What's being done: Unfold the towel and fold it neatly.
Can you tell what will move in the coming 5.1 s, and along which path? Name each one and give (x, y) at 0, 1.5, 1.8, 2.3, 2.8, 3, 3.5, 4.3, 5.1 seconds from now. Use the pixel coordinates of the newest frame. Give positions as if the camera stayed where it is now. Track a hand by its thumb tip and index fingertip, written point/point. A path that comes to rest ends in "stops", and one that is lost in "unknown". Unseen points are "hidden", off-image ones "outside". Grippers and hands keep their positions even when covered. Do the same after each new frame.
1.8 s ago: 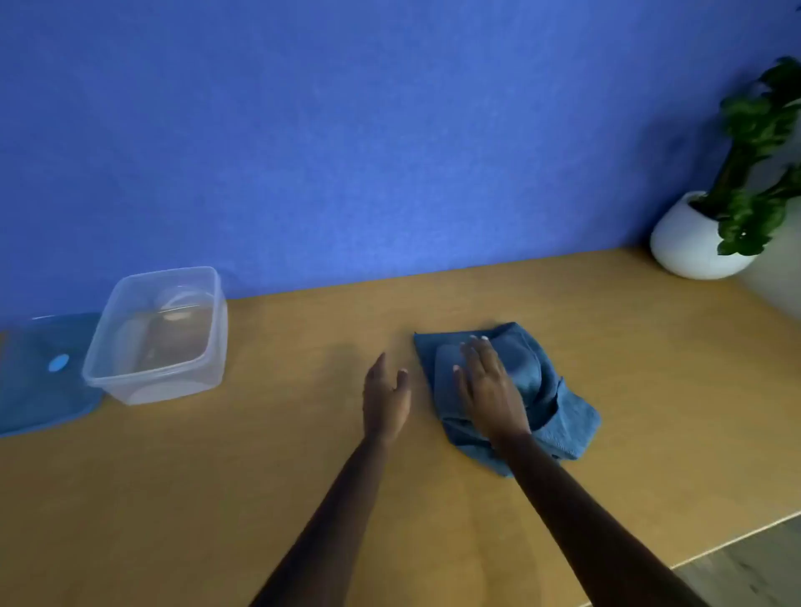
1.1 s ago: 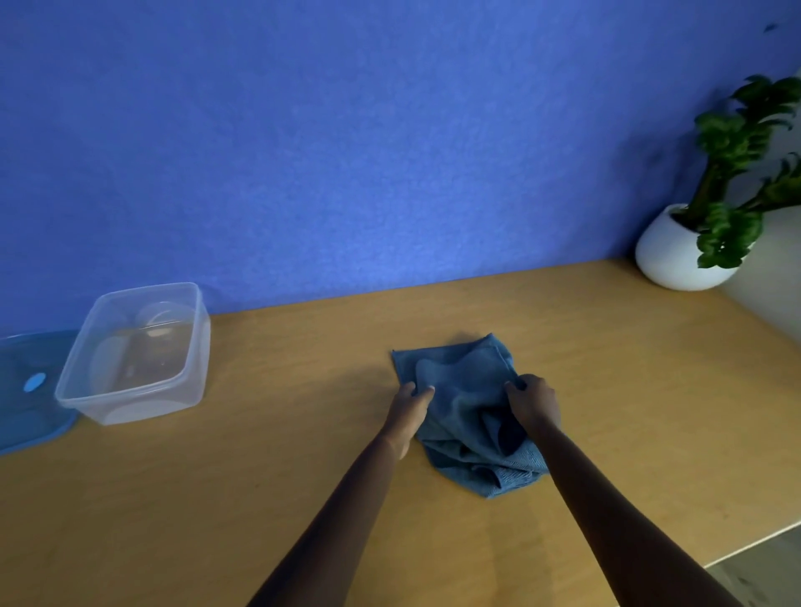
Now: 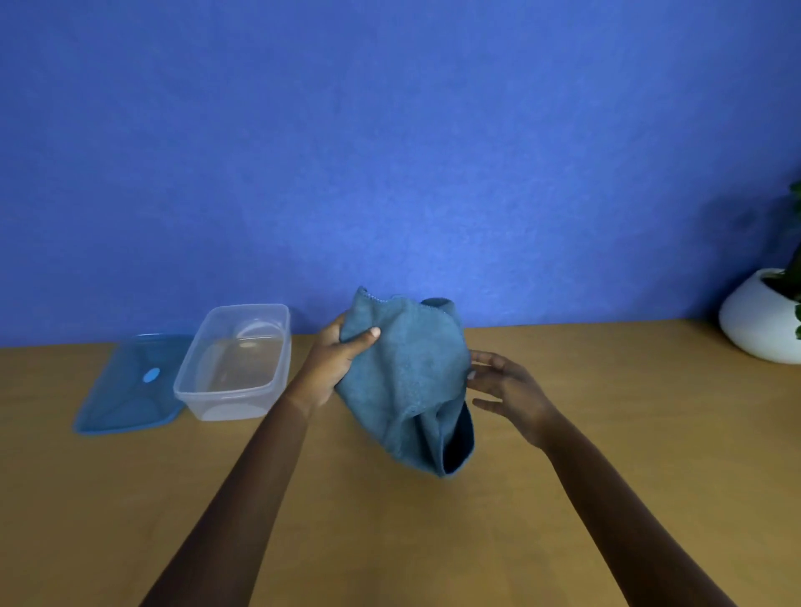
blue towel: (408, 378) (489, 303) (491, 337) (403, 408) (432, 387) (462, 355) (500, 364) (459, 443) (458, 343)
left hand: (380, 329)/(385, 318) (418, 307)/(418, 314) (385, 271)/(372, 290) (448, 222)/(435, 248) (445, 288)/(441, 280) (415, 326)/(397, 336) (429, 321)/(442, 339) (403, 302)/(415, 309) (403, 304)/(392, 285)
right hand: (468, 372)/(460, 354) (586, 47)/(577, 66) (606, 102)/(606, 126) (449, 210)/(451, 243) (508, 200)/(498, 191) (585, 152)/(578, 141) (521, 182)/(521, 175) (408, 298)/(406, 304) (484, 179)/(473, 176)

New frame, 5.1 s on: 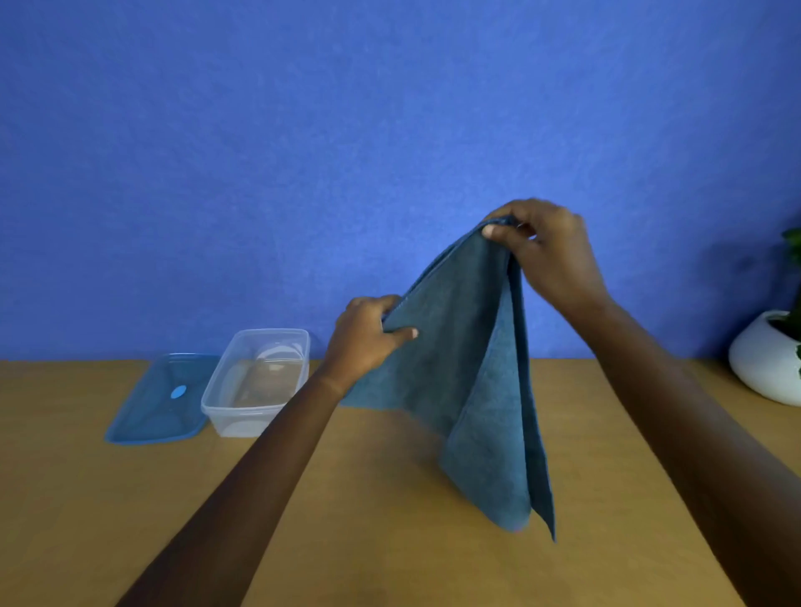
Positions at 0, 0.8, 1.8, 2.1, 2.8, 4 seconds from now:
blue towel: (466, 363) (431, 337) (416, 354) (420, 317) (423, 352) (422, 458)
left hand: (417, 329)/(408, 312) (323, 239)/(322, 243) (302, 220)/(298, 238) (313, 214)/(312, 233) (325, 321)/(297, 330) (339, 397)/(336, 404)
right hand: (490, 223)/(481, 220) (578, 222)/(574, 224) (545, 223)/(545, 224) (532, 212)/(531, 215) (542, 315)/(544, 315) (498, 396)/(498, 399)

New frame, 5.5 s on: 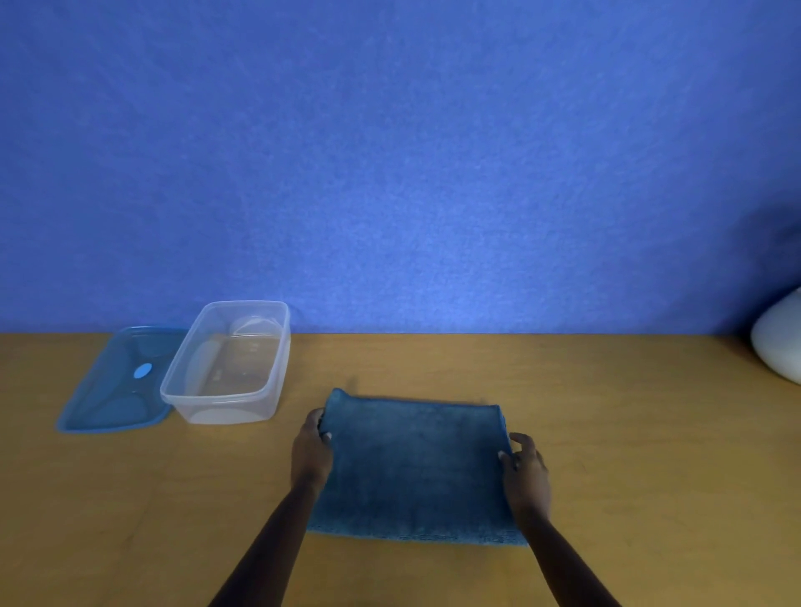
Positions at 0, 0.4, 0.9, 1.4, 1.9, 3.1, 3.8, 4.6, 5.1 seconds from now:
blue towel: (417, 467) (414, 467) (412, 470) (411, 461) (413, 459) (358, 461) (358, 461) (366, 460) (366, 461)
left hand: (324, 437)/(326, 415) (343, 451)/(319, 424) (357, 464)/(338, 471) (387, 489)/(356, 434) (429, 489)/(408, 494) (310, 417)/(329, 442) (315, 438)/(317, 452) (337, 441)/(318, 410) (352, 465)/(331, 427)
right hand: (507, 452)/(513, 435) (477, 465)/(491, 440) (447, 497)/(461, 456) (482, 472)/(524, 455) (505, 488)/(529, 491) (319, 500)/(318, 471) (335, 546)/(316, 533) (350, 536)/(352, 497) (374, 494)/(391, 448)

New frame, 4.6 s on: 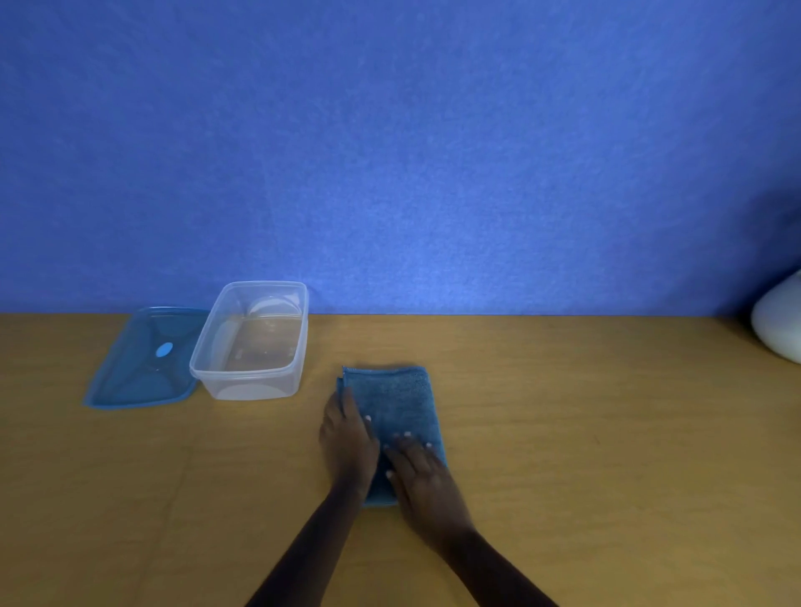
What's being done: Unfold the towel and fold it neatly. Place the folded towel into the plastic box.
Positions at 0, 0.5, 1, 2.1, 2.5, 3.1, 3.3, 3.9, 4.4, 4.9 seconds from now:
blue towel: (392, 432) (390, 433) (396, 440) (563, 422) stops
clear plastic box: (253, 340) (253, 340) (253, 340) (253, 340) (253, 340) (253, 340) (253, 340) (256, 340) (294, 333) (390, 355)
left hand: (363, 414)/(343, 385) (377, 437)/(355, 402) (352, 421)/(342, 436) (531, 409)/(517, 407) (516, 415)/(498, 413) (378, 364)/(369, 351) (305, 350)/(290, 335) (192, 364)/(207, 370) (244, 362)/(248, 349) (350, 384)/(351, 377)
right hand: (380, 502)/(380, 466) (399, 464)/(413, 421) (431, 438)/(437, 428) (609, 428)/(608, 416) (610, 430)/(614, 418) (480, 392)/(479, 367) (412, 373)/(416, 349) (300, 362)/(300, 368) (332, 362)/(330, 362) (437, 381)/(429, 369)

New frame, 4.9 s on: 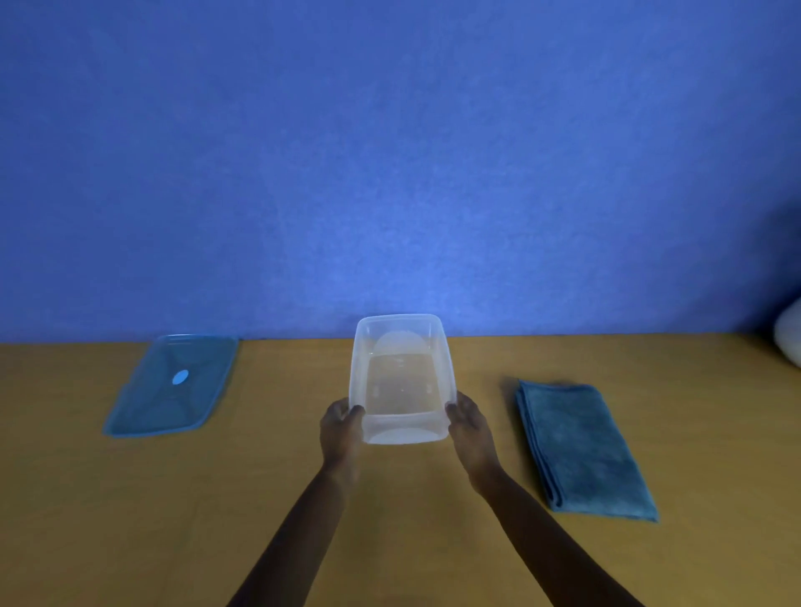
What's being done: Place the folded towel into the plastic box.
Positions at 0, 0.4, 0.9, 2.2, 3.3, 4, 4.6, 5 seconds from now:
blue towel: (581, 449) (581, 449) (581, 449) (583, 440) (433, 389) (432, 395) (427, 404) (426, 407)
clear plastic box: (402, 379) (429, 405) (433, 412) stops
left hand: (362, 410)/(363, 402) (387, 438)/(384, 427) (406, 426)/(367, 406) (561, 442)/(552, 447) (401, 393)/(387, 393) (431, 383)/(421, 344) (419, 401)/(414, 366) (420, 401)/(415, 367)
right hand: (449, 406)/(441, 393) (480, 436)/(472, 421) (506, 434)/(508, 424) (629, 455)/(623, 462) (476, 395)/(482, 394) (435, 376)/(441, 338) (419, 402)/(437, 369) (419, 401)/(435, 371)

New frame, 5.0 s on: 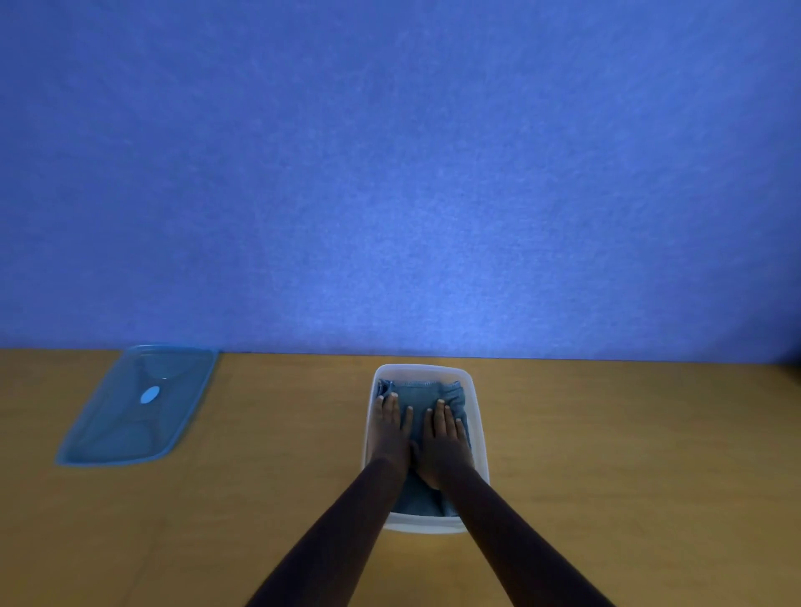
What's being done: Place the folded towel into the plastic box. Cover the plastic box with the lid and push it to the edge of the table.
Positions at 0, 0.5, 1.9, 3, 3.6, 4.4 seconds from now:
clear plastic box: (424, 451) (424, 451) (424, 451) (424, 451) (424, 451) (425, 470)
blue plastic lid: (143, 404) (143, 404) (150, 411) (414, 406) (427, 429) (426, 432)
left hand: (413, 437)/(409, 395) (337, 429)/(333, 390) (174, 484)/(163, 467) (344, 435)/(348, 475) (368, 468)/(360, 483) (367, 485)/(365, 497)
right hand: (411, 437)/(432, 401) (363, 391)/(370, 363) (287, 492)/(294, 470) (466, 423)/(461, 419) (481, 449)/(487, 441) (480, 459)/(484, 444)

